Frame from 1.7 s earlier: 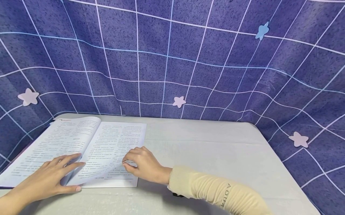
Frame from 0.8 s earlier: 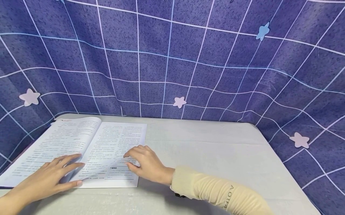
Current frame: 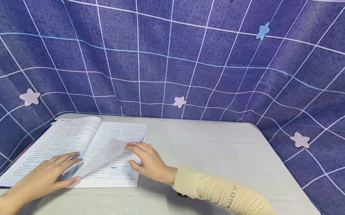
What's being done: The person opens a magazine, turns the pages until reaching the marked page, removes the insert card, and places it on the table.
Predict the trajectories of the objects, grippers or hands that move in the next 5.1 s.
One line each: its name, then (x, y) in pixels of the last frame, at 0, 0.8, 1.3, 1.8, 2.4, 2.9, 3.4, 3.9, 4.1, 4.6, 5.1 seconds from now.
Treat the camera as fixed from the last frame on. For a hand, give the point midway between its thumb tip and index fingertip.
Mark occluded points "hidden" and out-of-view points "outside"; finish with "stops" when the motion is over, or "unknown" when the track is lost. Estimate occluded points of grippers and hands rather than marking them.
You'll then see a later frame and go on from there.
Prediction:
left hand: (77, 170) (74, 162) (71, 160) (72, 160) (72, 161) (76, 164) stops
right hand: (123, 154) (122, 166) (122, 172) (123, 178) (123, 180) (123, 181) stops

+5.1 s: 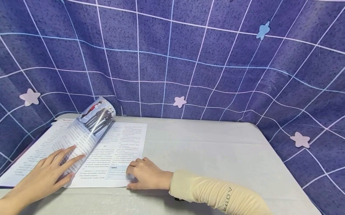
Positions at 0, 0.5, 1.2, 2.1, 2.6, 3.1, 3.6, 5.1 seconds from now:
left hand: (78, 165) (75, 165) (75, 168) (78, 172) (80, 176) (80, 176) (79, 175) (73, 164)
right hand: (124, 182) (125, 182) (127, 180) (124, 171) (122, 167) (121, 165) (123, 163) (124, 167)

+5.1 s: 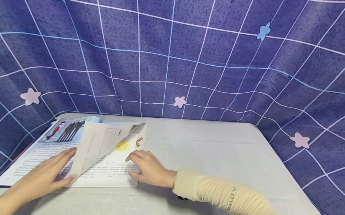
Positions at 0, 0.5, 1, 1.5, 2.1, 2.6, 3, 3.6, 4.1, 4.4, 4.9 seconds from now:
left hand: (73, 163) (68, 160) (67, 159) (70, 162) (74, 165) (77, 164) (77, 163) (77, 163) (75, 164) (74, 165) (78, 166)
right hand: (124, 166) (124, 169) (125, 166) (127, 162) (129, 155) (130, 149) (130, 144) (130, 141) stops

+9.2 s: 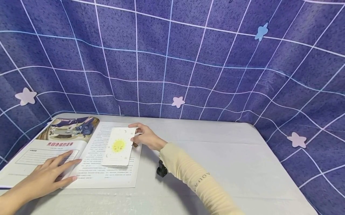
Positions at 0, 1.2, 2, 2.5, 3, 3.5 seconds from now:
white card with yellow sun: (119, 146) (133, 155) (146, 157) (154, 156) (158, 156) (159, 156)
right hand: (126, 134) (140, 142) (153, 144) (160, 144) (164, 144) (165, 145)

